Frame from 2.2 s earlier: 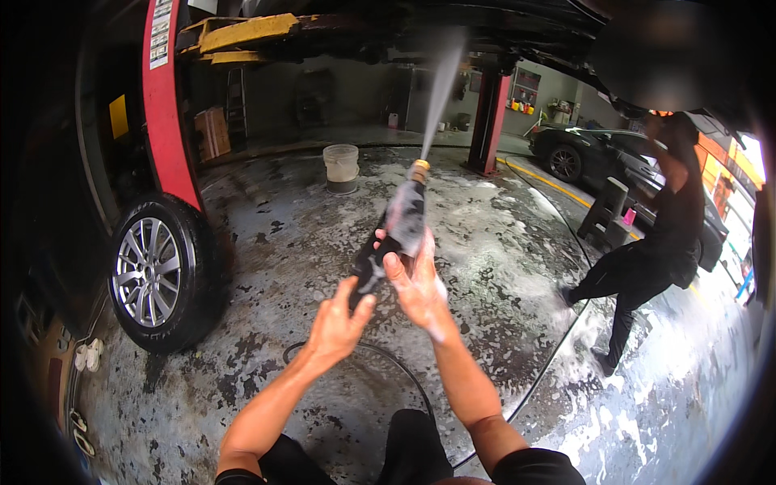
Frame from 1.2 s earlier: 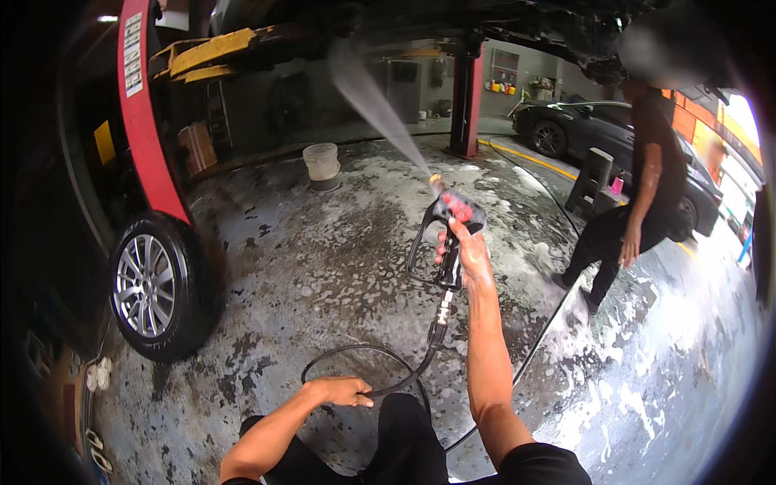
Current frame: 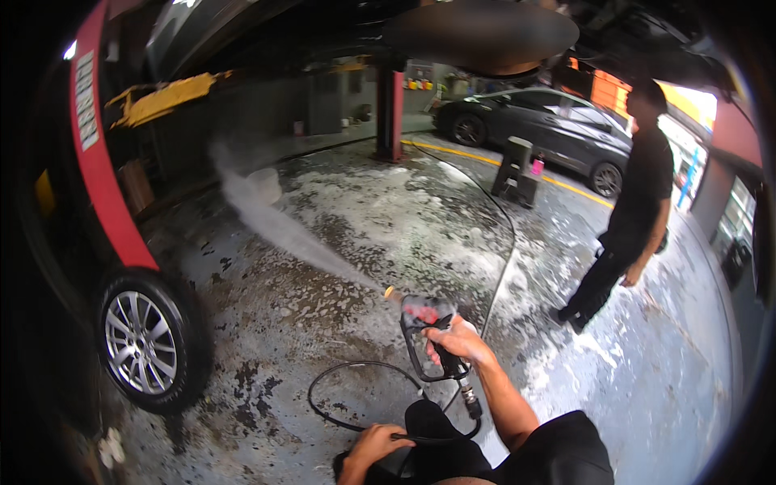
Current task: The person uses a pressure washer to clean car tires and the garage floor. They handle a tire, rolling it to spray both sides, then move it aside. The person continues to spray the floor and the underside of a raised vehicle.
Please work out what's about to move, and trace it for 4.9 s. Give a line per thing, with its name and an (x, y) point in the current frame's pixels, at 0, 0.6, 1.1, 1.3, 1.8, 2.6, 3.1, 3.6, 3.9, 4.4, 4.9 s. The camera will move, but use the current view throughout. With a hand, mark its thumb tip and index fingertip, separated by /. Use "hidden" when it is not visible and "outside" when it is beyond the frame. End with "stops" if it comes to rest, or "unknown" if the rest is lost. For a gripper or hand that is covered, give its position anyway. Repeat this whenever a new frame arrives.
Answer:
black and red pressure washer gun: (430, 327) (578, 378) (614, 387) (648, 331) (728, 200) (726, 148) (708, 156) (711, 187) (715, 197) (703, 241) (701, 237)
long black hose: (412, 439) outside outside outside (558, 477) (622, 402) (613, 373) (605, 356) (602, 376) (595, 421) (596, 426)
left hand: (409, 442)/(404, 434) (487, 274)/(486, 239) (601, 113)/(583, 91) (620, 200)/(606, 207) (592, 479)/(587, 460) (665, 374)/(653, 372) (653, 341)/(640, 339) (647, 324)/(633, 321) (644, 346)/(632, 344) (644, 383)/(629, 385) (646, 386)/(631, 390)
right hand: (425, 332)/(422, 329) (571, 376)/(570, 381) (612, 378)/(608, 372) (647, 328)/(643, 324) (730, 201)/(727, 213) (730, 157)/(728, 165) (713, 159)/(704, 154) (716, 195)/(710, 190) (718, 203)/(712, 203) (712, 246)/(701, 248) (710, 245)/(699, 243)

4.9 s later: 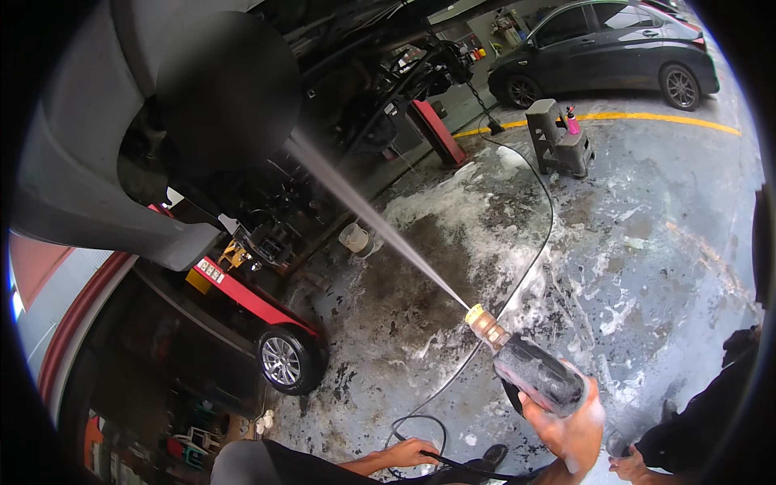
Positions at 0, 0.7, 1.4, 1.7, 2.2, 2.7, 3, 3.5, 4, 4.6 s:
black and red pressure washer gun: (533, 370) (535, 376) (661, 271) (627, 314) (656, 207) (631, 249) (679, 231) (700, 173) (720, 209) (663, 110)
long black hose: (455, 464) (481, 465) (499, 439) (518, 425) (529, 382) (528, 382) (532, 382) (543, 376) (574, 396) (586, 383)
left hand: (437, 462)/(438, 454) (459, 462)/(461, 453) (476, 440)/(476, 430) (494, 425)/(494, 416) (507, 379)/(507, 372) (508, 378)/(506, 372) (511, 374)/(510, 368) (521, 373)/(519, 366) (553, 395)/(546, 386) (570, 394)/(557, 388)
right hand: (523, 399)/(564, 367) (524, 416)/(565, 368) (641, 296)/(661, 271) (622, 340)/(631, 278) (641, 239)/(643, 226) (635, 267)/(631, 228) (672, 240)/(677, 219) (694, 190)/(693, 176) (713, 222)/(710, 206) (663, 123)/(665, 116)

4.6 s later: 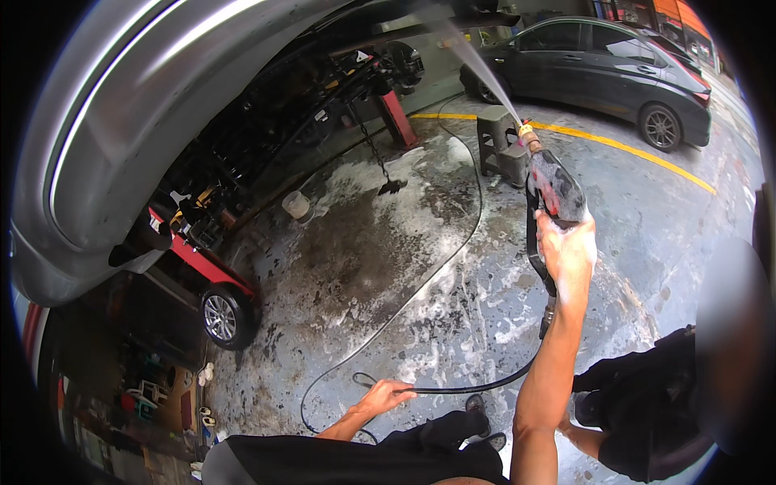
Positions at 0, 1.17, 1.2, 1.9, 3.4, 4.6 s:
black and red pressure washer gun: (553, 196) (550, 168) (551, 166) (565, 235) (377, 406) (252, 412)
long black hose: (434, 390) (491, 380) (492, 380) (496, 409) (340, 424) (360, 461)
left hand: (415, 396)/(410, 387) (472, 387)/(468, 379) (474, 387)/(470, 379) (484, 410)/(480, 400) (402, 458)/(369, 434) (274, 460)/(298, 458)
right hand: (543, 211)/(553, 202) (549, 180)/(553, 171) (550, 181)/(553, 174) (563, 256)/(570, 239) (365, 421)/(369, 419) (360, 418)/(363, 378)

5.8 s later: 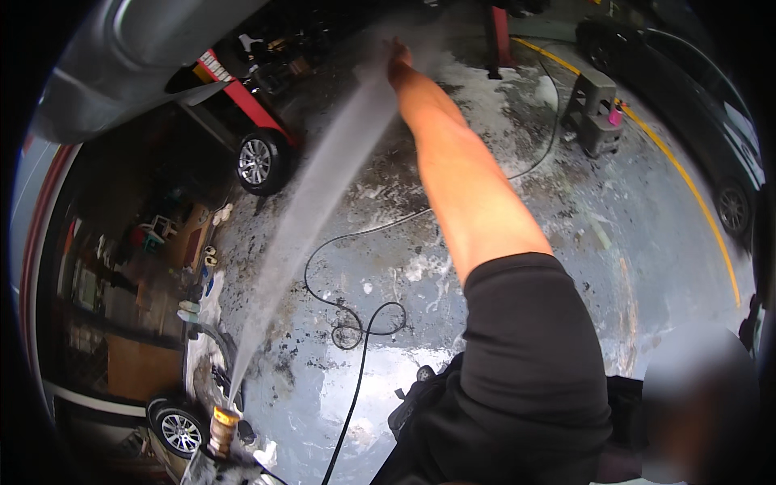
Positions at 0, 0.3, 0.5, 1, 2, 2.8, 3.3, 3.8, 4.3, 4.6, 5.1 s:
black and red pressure washer gun: (221, 464) (212, 460) (218, 438) (293, 236) (451, 172) (588, 91) (603, 89) (620, 95) (609, 100) (597, 102) (584, 113)
long black hose: (364, 358) (360, 353) (361, 349) (351, 327) (422, 343) (497, 289) (517, 285) (507, 287) (497, 299) (493, 302) (502, 315)
left hand: (201, 471)/(236, 471) (202, 468)/(237, 469) (212, 457)/(245, 455) (307, 298)/(321, 307) (427, 351)/(427, 345) (496, 298)/(480, 311) (515, 294)/(500, 303) (503, 298)/(489, 305) (495, 309)/(481, 315) (491, 313)/(479, 315) (500, 325)/(487, 325)
right hand: (409, 51)/(396, 41) (369, 44)/(354, 49) (365, 47)/(354, 53) (344, 253)/(346, 220) (448, 177)/(446, 178) (579, 87)/(584, 94) (595, 89)/(597, 93) (611, 100)/(613, 98) (601, 108)/(599, 107) (591, 114)/(587, 113) (581, 130)/(579, 131)

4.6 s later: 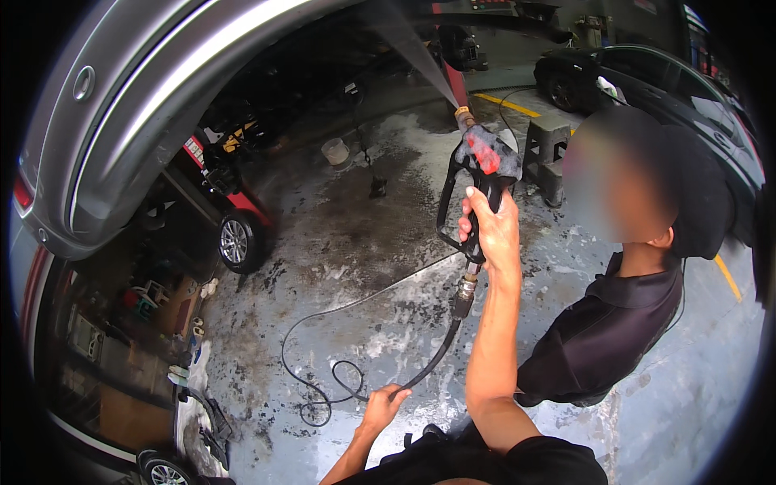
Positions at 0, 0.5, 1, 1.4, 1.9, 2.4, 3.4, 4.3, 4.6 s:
black and red pressure washer gun: (483, 170) (470, 187) (505, 246) (497, 302) (488, 316) (419, 344) (360, 379) (387, 376) (376, 375)
long black hose: (415, 381) (429, 392) (424, 398) (424, 426) (425, 436) (393, 440) (316, 400) stops
left hand: (410, 392)/(403, 392) (424, 402)/(416, 401) (417, 406)/(410, 403) (418, 431)/(413, 426) (417, 440)/(413, 435) (384, 440)/(384, 434) (194, 189)/(190, 174) (277, 152)/(273, 147) (276, 158)/(277, 154)
right hand: (471, 190)/(473, 187) (464, 210)/(468, 209) (496, 261)/(498, 255) (494, 316)/(492, 297) (486, 333)/(484, 314) (407, 368)/(412, 364) (355, 399)/(357, 391) (377, 399)/(384, 386) (363, 398)/(369, 391)

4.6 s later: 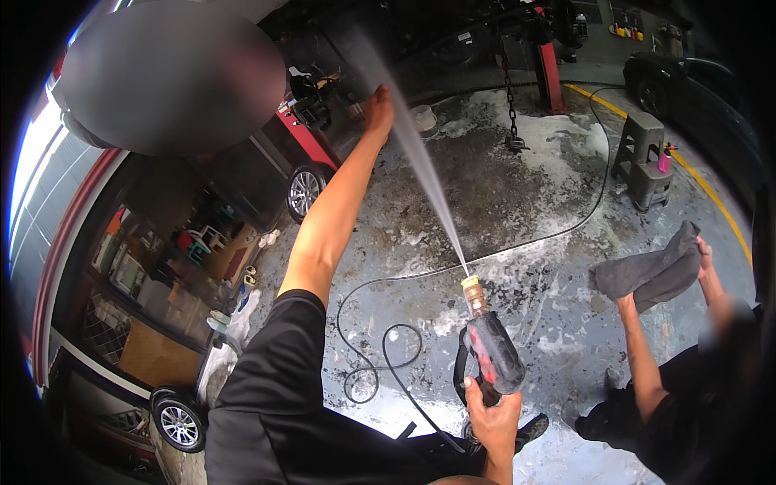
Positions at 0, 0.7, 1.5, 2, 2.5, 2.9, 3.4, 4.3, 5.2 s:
black and red pressure washer gun: (489, 353) (489, 334) (516, 221) (661, 211) (678, 194) (691, 171) (724, 193) (656, 143) (647, 92)
long black hose: (398, 380) (382, 383) (423, 411) (511, 416) (486, 396) (522, 405) (530, 384) (547, 347) (625, 326)
left hand: (388, 86)/(387, 84) (379, 111)/(389, 116) (466, 364)/(471, 352) (501, 412)/(510, 409) (469, 373)/(464, 399) (508, 407)/(491, 418) (520, 389)/(505, 387) (538, 350)/(519, 346) (623, 333)/(601, 345)
right hand: (467, 381)/(474, 373) (461, 373)/(487, 354) (488, 270)/(518, 245) (640, 236)/(643, 238) (667, 198)/(669, 206) (680, 184)/(682, 181) (712, 214)/(715, 215) (652, 167)/(654, 162) (647, 113)/(646, 106)

